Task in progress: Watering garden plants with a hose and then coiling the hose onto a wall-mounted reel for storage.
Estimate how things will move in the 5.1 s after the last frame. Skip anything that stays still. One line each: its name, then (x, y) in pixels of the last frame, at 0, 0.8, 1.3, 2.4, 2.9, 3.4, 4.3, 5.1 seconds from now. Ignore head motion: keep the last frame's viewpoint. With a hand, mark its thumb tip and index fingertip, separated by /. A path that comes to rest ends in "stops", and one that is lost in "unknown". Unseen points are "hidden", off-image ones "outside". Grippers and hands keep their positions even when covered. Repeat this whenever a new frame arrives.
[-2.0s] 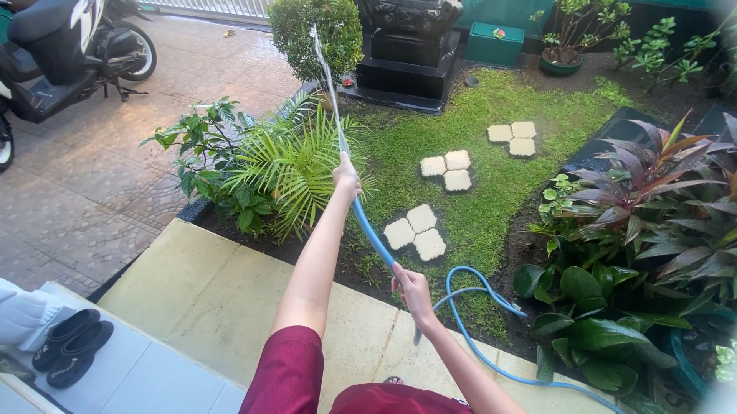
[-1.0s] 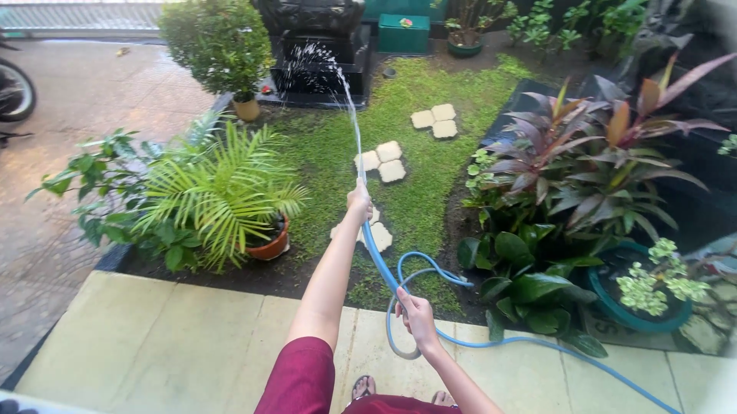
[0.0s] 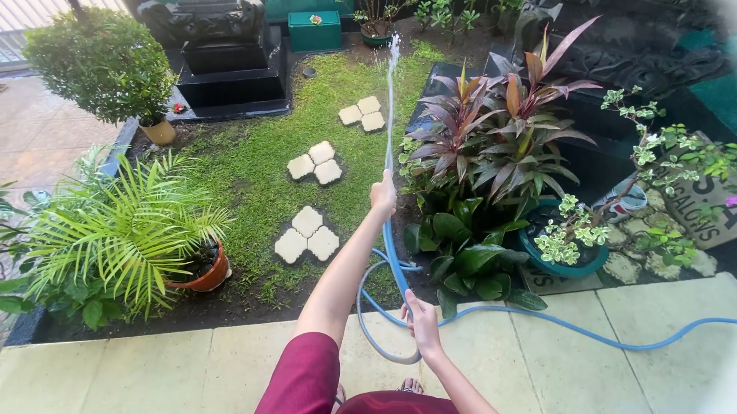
blue garden hose: (398, 274) (390, 274) (393, 266) (356, 262) (326, 279) (296, 303) (266, 346) (279, 325)
left hand: (387, 170)/(395, 191) (390, 164)/(394, 185) (387, 156)/(395, 177) (330, 154)/(341, 173) (290, 167)/(306, 190) (254, 196)/(274, 216) (200, 267)/(211, 286) (202, 254)/(224, 265)
right hand: (408, 289)/(403, 318) (397, 289)/(392, 317) (400, 282)/(394, 310) (366, 277)/(363, 304) (334, 290)/(337, 319) (306, 313)/(315, 342) (277, 350)/(296, 374) (297, 329)/(312, 354)

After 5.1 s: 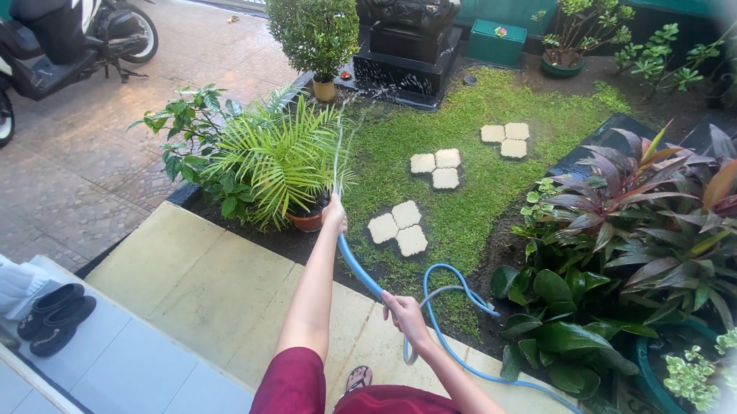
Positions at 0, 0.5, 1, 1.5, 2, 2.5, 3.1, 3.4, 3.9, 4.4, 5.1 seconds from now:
blue garden hose: (366, 279) (356, 286) (395, 281) (440, 282) (464, 288) (471, 269) (453, 264) (447, 269) (435, 267) (392, 288) (346, 330)
left hand: (332, 192)/(344, 210) (319, 204)/(328, 219) (387, 185)/(390, 204) (470, 194)/(466, 217) (502, 197)/(496, 223) (508, 168)/(506, 191) (485, 168)/(481, 192) (474, 176)/(466, 195) (447, 166)/(449, 190) (389, 196)/(396, 218) (311, 253)/(317, 269)
right hand: (384, 291)/(385, 319) (374, 295)/(379, 323) (409, 294)/(408, 322) (450, 299)/(441, 326) (473, 304)/(459, 329) (476, 287)/(462, 311) (459, 283)/(446, 307) (454, 287)/(442, 311) (444, 285)/(432, 311) (406, 304)/(401, 334) (364, 341)/(375, 374)

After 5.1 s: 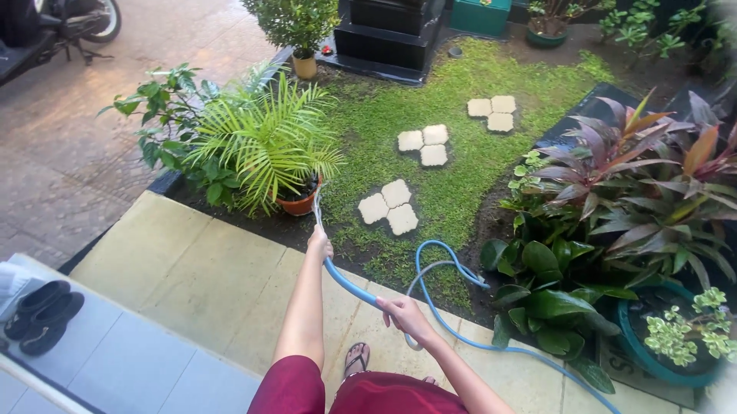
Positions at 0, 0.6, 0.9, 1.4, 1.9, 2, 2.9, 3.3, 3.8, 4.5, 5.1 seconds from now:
blue garden hose: (356, 291) (396, 292) (429, 296) (479, 303) (531, 294) (539, 292) (637, 293) outside outside outside outside
left hand: (315, 223)/(322, 237) (391, 207)/(388, 226) (436, 215)/(432, 230) (486, 210)/(485, 228) (541, 185)/(542, 208) (556, 175)/(557, 201) (632, 177)/(631, 200) outside outside outside outside
right hand: (376, 297)/(388, 326) (413, 306)/(420, 338) (443, 312)/(443, 344) (494, 322)/(490, 354) (546, 317)/(533, 345) (553, 314)/(537, 340) (655, 327)/(637, 333) outside outside outside outside

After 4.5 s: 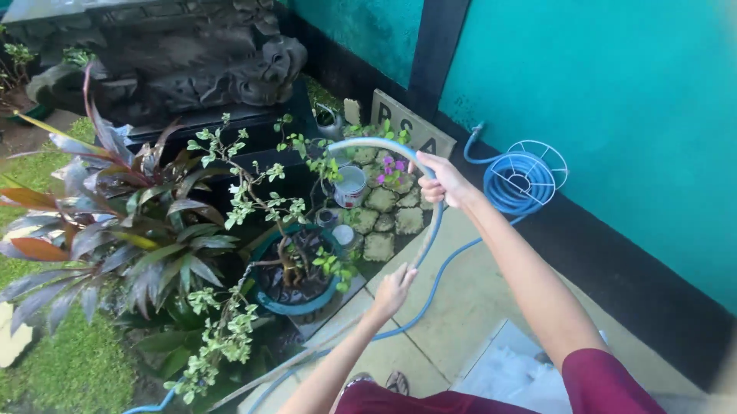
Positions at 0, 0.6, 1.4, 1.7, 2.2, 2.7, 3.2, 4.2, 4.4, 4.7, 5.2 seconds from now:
blue garden hose: (435, 224) (443, 187) (399, 218) (399, 223) (366, 229) (186, 329) (53, 363) outside outside outside outside
left hand: (418, 269)/(412, 264) (433, 227)/(427, 246) (367, 306)/(358, 315) (347, 320)/(345, 325) (328, 349)/(326, 349) (191, 345)/(198, 331) outside outside outside outside outside
right hand: (416, 154)/(410, 154) (430, 125)/(425, 137) (404, 132)/(398, 144) (400, 141)/(395, 153) (359, 144)/(352, 157) (141, 244)/(136, 262) (25, 405)/(41, 408) outside outside outside outside

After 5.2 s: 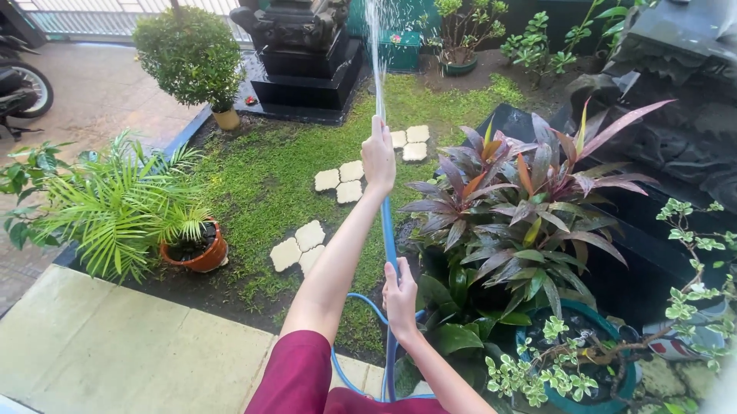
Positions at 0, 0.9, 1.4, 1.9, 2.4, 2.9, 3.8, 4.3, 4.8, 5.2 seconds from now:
blue garden hose: (389, 241) (385, 232) (396, 254) (403, 226) (403, 225) (408, 231) (415, 232) (410, 234) (420, 231) (421, 239)
left hand: (389, 127)/(388, 122) (376, 133)/(377, 144) (378, 174)/(381, 185) (394, 216)/(421, 239) (400, 236)/(408, 257) (404, 242)/(413, 264) (408, 247)/(420, 272) (404, 249)/(414, 274) (409, 235)/(424, 255) (423, 273)/(426, 279)
right hand: (390, 263)/(383, 267) (384, 259)/(383, 264) (406, 184)/(387, 189) (399, 165)/(385, 184) (401, 172)/(407, 183) (425, 168)/(421, 181) (441, 161)/(433, 173) (438, 163)/(428, 175) (467, 150)/(455, 160) (491, 139)/(478, 149)

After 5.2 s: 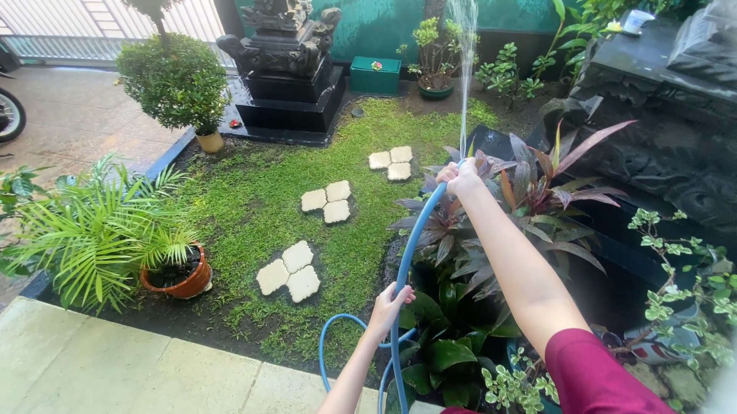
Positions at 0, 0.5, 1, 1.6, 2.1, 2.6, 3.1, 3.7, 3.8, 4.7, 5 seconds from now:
blue garden hose: (408, 253) (429, 283) (429, 268) (441, 285) (383, 319) (368, 331) (411, 342) (443, 374) (451, 366) (485, 401) (502, 413)
left hand: (411, 286)/(414, 292) (419, 326)/(420, 341) (420, 308)/(422, 325) (426, 336)/(427, 352) (369, 372)/(370, 390) (342, 389)/(341, 406) (384, 395)/(381, 412) outside outside outside outside
right hand: (468, 157)/(457, 167) (486, 212)/(474, 221) (497, 194)/(482, 203) (496, 205)/(487, 219) (451, 233)/(435, 251) (435, 258)/(421, 269) (496, 258)/(481, 274) (526, 303)/(508, 313) (537, 292)/(519, 303) (583, 361)/(565, 366) (612, 388)/(592, 385)

